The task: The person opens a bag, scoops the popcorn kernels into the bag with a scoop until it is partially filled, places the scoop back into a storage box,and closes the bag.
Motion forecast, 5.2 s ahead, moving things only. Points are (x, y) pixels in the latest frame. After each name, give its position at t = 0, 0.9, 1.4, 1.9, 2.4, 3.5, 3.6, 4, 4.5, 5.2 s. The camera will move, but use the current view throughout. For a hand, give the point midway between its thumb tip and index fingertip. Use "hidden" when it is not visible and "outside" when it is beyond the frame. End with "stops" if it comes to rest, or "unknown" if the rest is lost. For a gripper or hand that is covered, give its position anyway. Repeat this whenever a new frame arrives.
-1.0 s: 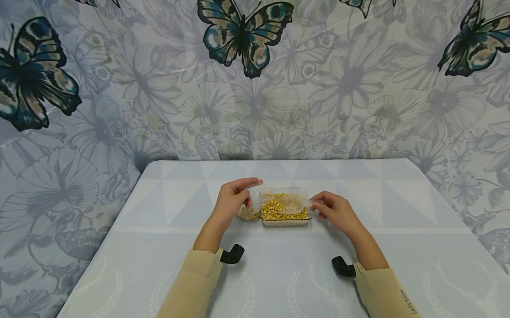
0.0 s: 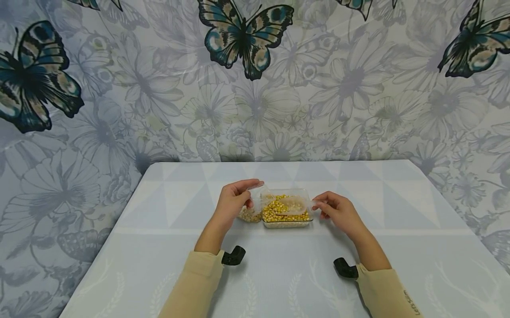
translucent plastic scoop: (296, 207) (294, 203) (295, 204) (295, 200) (294, 194) (290, 189) stops
right hand: (315, 204) (319, 200) (320, 199) (322, 198) (324, 193) (321, 190) stops

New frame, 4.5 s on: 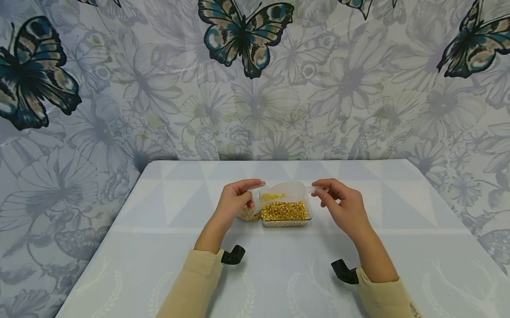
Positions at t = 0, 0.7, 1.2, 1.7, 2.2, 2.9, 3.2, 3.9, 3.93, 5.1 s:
translucent plastic scoop: (287, 192) (288, 191) (288, 192) (292, 191) (297, 189) (301, 193) (301, 195) (299, 198) (299, 198) (296, 202)
right hand: (316, 189) (317, 189) (317, 189) (321, 188) (326, 186) (327, 188) (325, 190) (322, 193) (322, 193) (317, 198)

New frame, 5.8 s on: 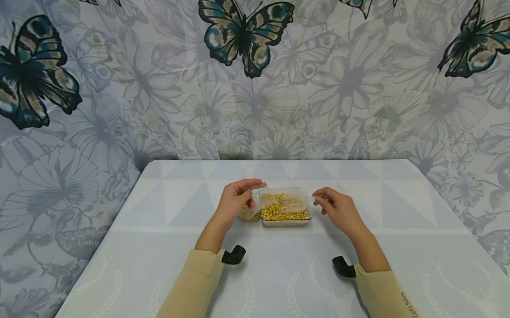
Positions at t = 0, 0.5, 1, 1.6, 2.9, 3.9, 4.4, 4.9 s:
translucent plastic scoop: (294, 203) (291, 204) (289, 204) (289, 204) (290, 205) (290, 202) (291, 198) (292, 190)
right hand: (316, 199) (311, 202) (307, 203) (307, 202) (310, 201) (313, 199) (317, 195) (321, 190)

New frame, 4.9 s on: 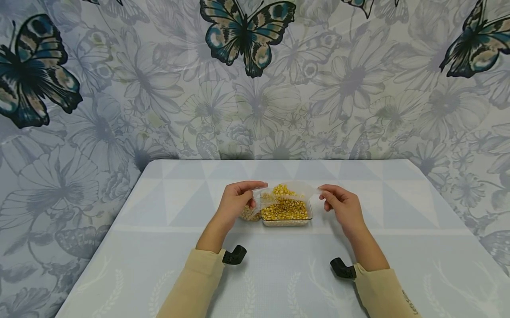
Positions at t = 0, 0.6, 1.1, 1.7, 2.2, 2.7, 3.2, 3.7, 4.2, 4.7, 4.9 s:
translucent plastic scoop: (293, 190) (293, 189) (288, 192) (289, 191) (291, 190) (293, 190) (298, 189) (303, 192) (301, 198) (297, 203) (296, 203)
right hand: (322, 190) (324, 187) (318, 189) (317, 188) (320, 187) (321, 186) (326, 184) (328, 187) (323, 192) (317, 199) (316, 200)

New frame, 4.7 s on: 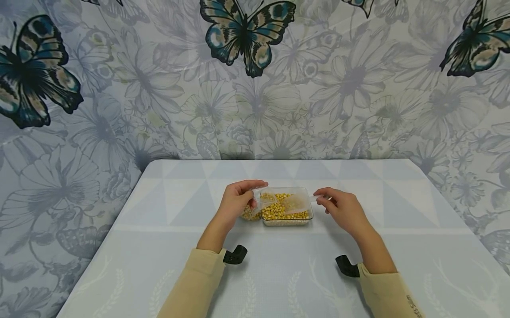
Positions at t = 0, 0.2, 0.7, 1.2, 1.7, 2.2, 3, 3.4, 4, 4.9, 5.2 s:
translucent plastic scoop: (297, 202) (296, 203) (294, 204) (291, 204) (291, 205) (292, 205) (291, 202) (291, 200) (294, 192) (292, 188) (290, 190)
right hand: (317, 199) (317, 200) (312, 203) (310, 202) (310, 201) (311, 201) (314, 199) (315, 197) (322, 191) stops

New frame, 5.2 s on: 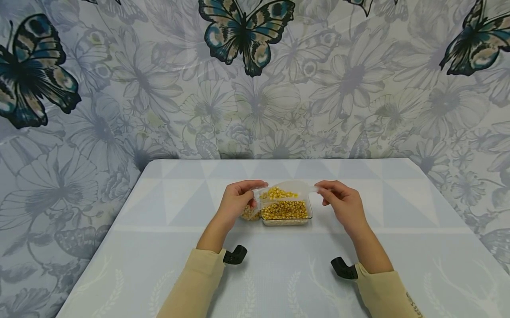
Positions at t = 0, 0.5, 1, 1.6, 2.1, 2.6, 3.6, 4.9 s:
translucent plastic scoop: (289, 190) (287, 192) (287, 192) (292, 190) (296, 189) (299, 188) (300, 192) (294, 200)
right hand: (319, 188) (316, 188) (316, 188) (322, 184) (324, 183) (328, 183) (324, 187) (314, 199)

